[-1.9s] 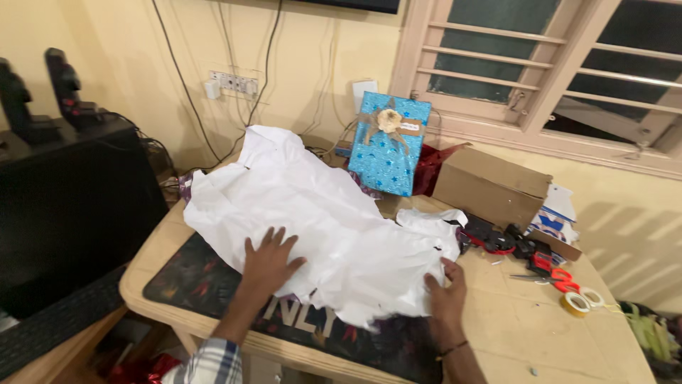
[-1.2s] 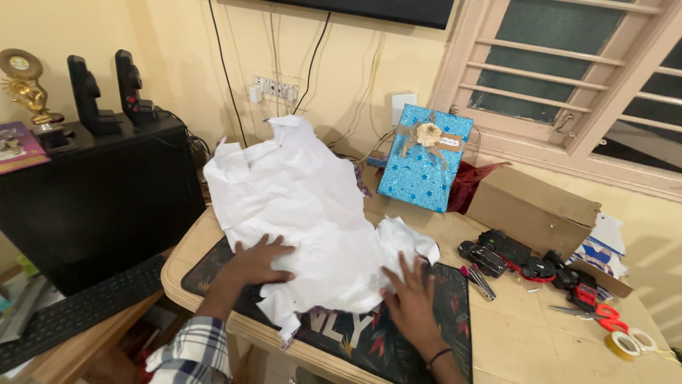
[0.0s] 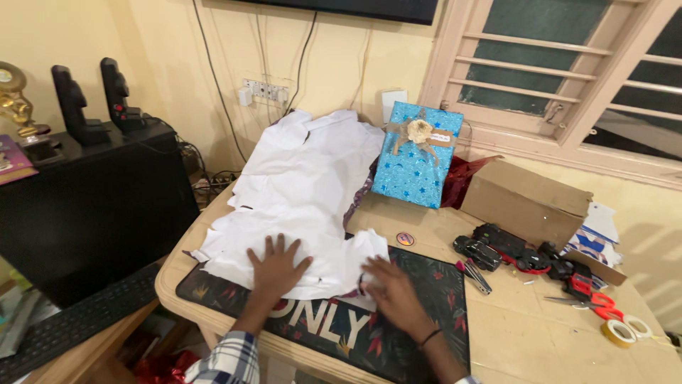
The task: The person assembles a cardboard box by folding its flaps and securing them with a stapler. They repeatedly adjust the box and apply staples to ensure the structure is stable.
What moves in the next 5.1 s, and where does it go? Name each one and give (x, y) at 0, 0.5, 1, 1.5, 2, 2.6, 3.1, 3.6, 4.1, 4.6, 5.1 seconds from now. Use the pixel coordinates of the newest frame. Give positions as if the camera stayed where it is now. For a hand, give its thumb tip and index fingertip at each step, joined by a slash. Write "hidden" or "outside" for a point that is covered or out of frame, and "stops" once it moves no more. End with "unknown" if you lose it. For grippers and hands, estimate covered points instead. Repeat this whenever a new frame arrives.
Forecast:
white sheet of wrapping paper: (298, 208) (285, 202) (281, 194) stops
brown cardboard box: (525, 206) (525, 206) (525, 206) (519, 202) (511, 199) (536, 188) (419, 203) (398, 204) (391, 209) (380, 215) (371, 216)
left hand: (310, 261)/(296, 241) (379, 241)/(372, 230) (456, 242)/(456, 234) (450, 244)/(448, 236) (443, 244)/(444, 235) (443, 236)/(441, 224) (461, 272)/(418, 232) (407, 268)/(372, 217) (368, 253)/(355, 228) (345, 255)/(338, 238) (337, 278)/(324, 253)
right hand: (365, 286)/(363, 268) (435, 264)/(431, 257) (486, 262)/(486, 255) (546, 235)/(588, 226) (545, 226)/(556, 227) (566, 241)/(578, 245) (456, 274)/(459, 268) (399, 292)/(400, 282) (414, 279)/(410, 270) (428, 272)/(451, 248) (425, 258)/(433, 236)

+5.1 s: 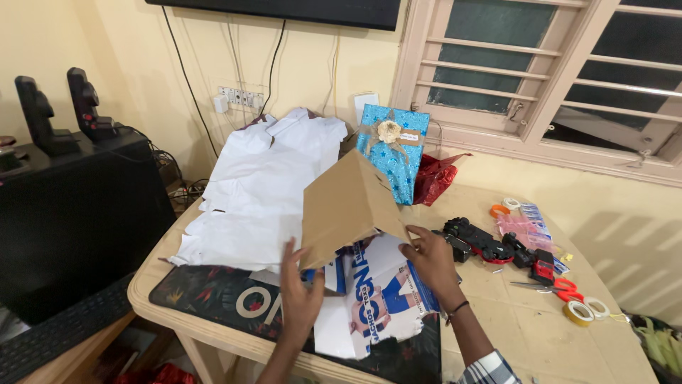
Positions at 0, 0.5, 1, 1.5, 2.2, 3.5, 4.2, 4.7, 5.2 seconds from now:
brown cardboard box: (350, 211) (343, 215) (345, 203) (340, 198) (346, 202) (320, 216) (330, 226) (344, 218) (349, 215)
blue wrapped gift box: (392, 149) (392, 149) (392, 149) (392, 149) (392, 149) (387, 160) (408, 145) (434, 164) (426, 151)
left hand: (320, 271)/(306, 248) (364, 233)/(372, 233) (327, 216)/(328, 208) (305, 220)/(314, 213) (343, 218)/(343, 210) (280, 228)/(283, 220) (285, 231)/(299, 228) (311, 223)/(321, 218) (319, 220)/(327, 216)
right hand: (402, 249)/(409, 228) (392, 253)/(395, 226) (397, 245)/(385, 224) (392, 231)/(387, 214) (385, 232)/(378, 218) (387, 202)/(425, 180) (405, 186)/(424, 176) (429, 182)/(419, 186) (416, 198)/(404, 199)

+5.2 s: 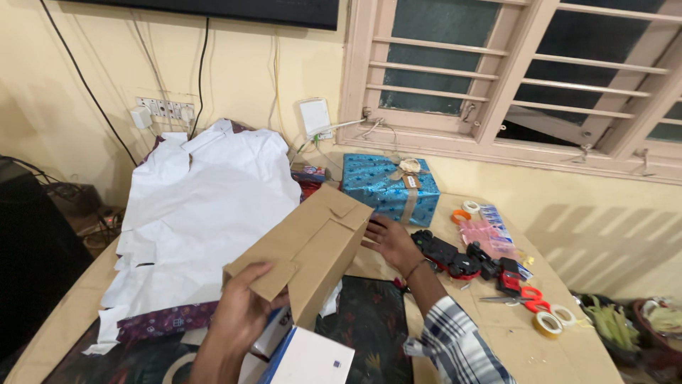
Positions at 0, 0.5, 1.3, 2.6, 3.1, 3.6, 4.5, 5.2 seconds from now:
brown cardboard box: (304, 251) (362, 216) (359, 251) (360, 236) (359, 231) (364, 233) (371, 235) (371, 235)
pink and silver stapler: (420, 298) (420, 298) (420, 298) (400, 266) (370, 287) (393, 278) (380, 295) (362, 288)
left hand: (266, 263)/(277, 254) (313, 222)/(323, 208) (327, 260)/(330, 253) (348, 262)/(350, 254) (345, 262)/(352, 261) (346, 255)/(351, 252) (365, 274)/(361, 269) (314, 298)/(306, 295)
right hand: (379, 214)/(366, 215) (453, 220)/(438, 207) (434, 269)/(430, 259) (395, 260)/(393, 269) (368, 274)/(361, 273) (392, 262)/(390, 268) (378, 291)/(369, 280) (369, 291)/(375, 280)

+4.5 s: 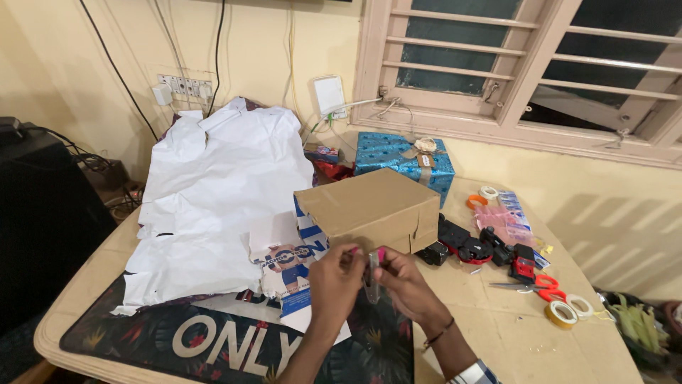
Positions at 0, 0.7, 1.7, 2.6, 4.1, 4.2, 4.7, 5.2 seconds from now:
pink and silver stapler: (373, 274) (357, 267) (362, 263) (354, 266) (352, 256) stops
left hand: (361, 253)/(358, 248) (309, 275)/(302, 272) (351, 265)/(354, 250) (364, 270)/(357, 251) (360, 256)/(361, 248) (360, 256)/(361, 248) (360, 262)/(363, 256) (366, 259)/(366, 254)
right hand: (374, 271)/(367, 261) (366, 271)/(374, 261) (364, 264)/(374, 259) (375, 257)/(373, 262) (370, 253)/(390, 242) (371, 253)/(396, 242) (371, 256)/(369, 248) (372, 254)/(371, 247)

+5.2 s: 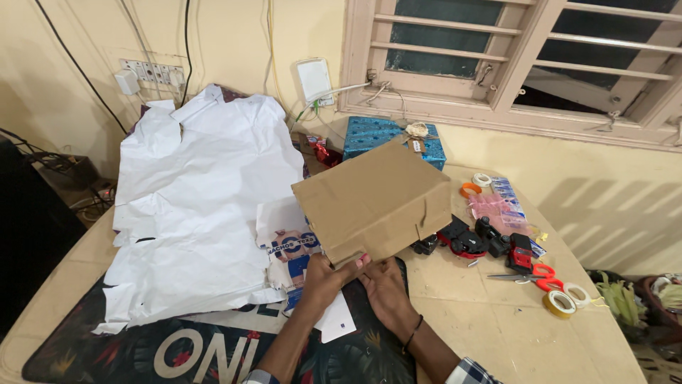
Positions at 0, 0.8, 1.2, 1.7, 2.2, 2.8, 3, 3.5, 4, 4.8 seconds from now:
brown cardboard box: (373, 201) (381, 207) (380, 209) (377, 209) (373, 210) (368, 204) (366, 205) (366, 204) (364, 209) (361, 209)
pink and silver stapler: (350, 261) (347, 272) (315, 259) (345, 266) (337, 265) (332, 266) (329, 270) (326, 270) (307, 272) (339, 282)
left hand: (363, 263)/(362, 256) (359, 276)/(353, 260) (309, 252)/(320, 250) (341, 261)/(353, 260) (326, 248)/(352, 247) (324, 252)/(340, 246) (319, 253)/(336, 246) (317, 253)/(334, 245) (295, 260)/(312, 248) (342, 293)/(335, 272)
right hand: (368, 256)/(366, 247) (395, 249)/(376, 245) (391, 249)/(406, 232) (390, 249)/(405, 232) (387, 251)/(403, 232) (381, 254)/(402, 230) (379, 255)/(402, 231) (378, 255)/(400, 229) (380, 254)/(398, 231) (380, 282)/(368, 271)

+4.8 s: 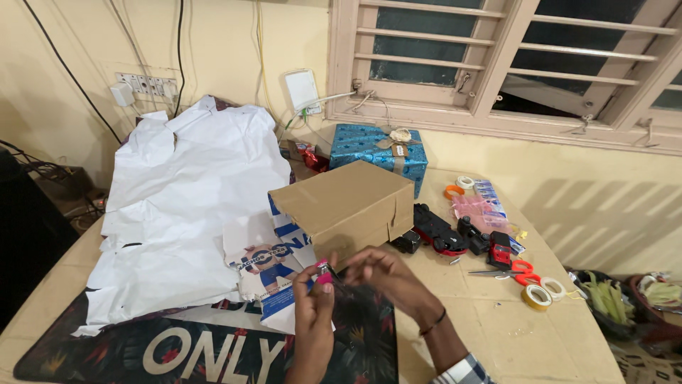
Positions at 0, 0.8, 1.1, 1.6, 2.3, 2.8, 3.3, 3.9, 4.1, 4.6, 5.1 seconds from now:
pink and silver stapler: (325, 276) (411, 231) (411, 237) (416, 233) (416, 239) (423, 241) (413, 241) (415, 246) stops
left hand: (327, 286)/(322, 268) (337, 260)/(308, 240) (336, 241)/(333, 237) (299, 209)/(309, 207) (318, 224)/(325, 219) (315, 222)/(319, 216) (318, 225)/(323, 217) (332, 233)/(341, 236) (333, 235)/(342, 239) (337, 237)/(341, 255) (327, 229)/(333, 222)
right hand: (362, 275)/(352, 265) (407, 233)/(405, 239) (405, 240)/(407, 245) (411, 239)/(416, 241) (407, 244)/(410, 245) (417, 246)/(415, 248) (420, 236)/(414, 238) (421, 241)/(408, 242) (417, 242)/(403, 244) (419, 242)/(413, 245) (422, 238)/(413, 242)

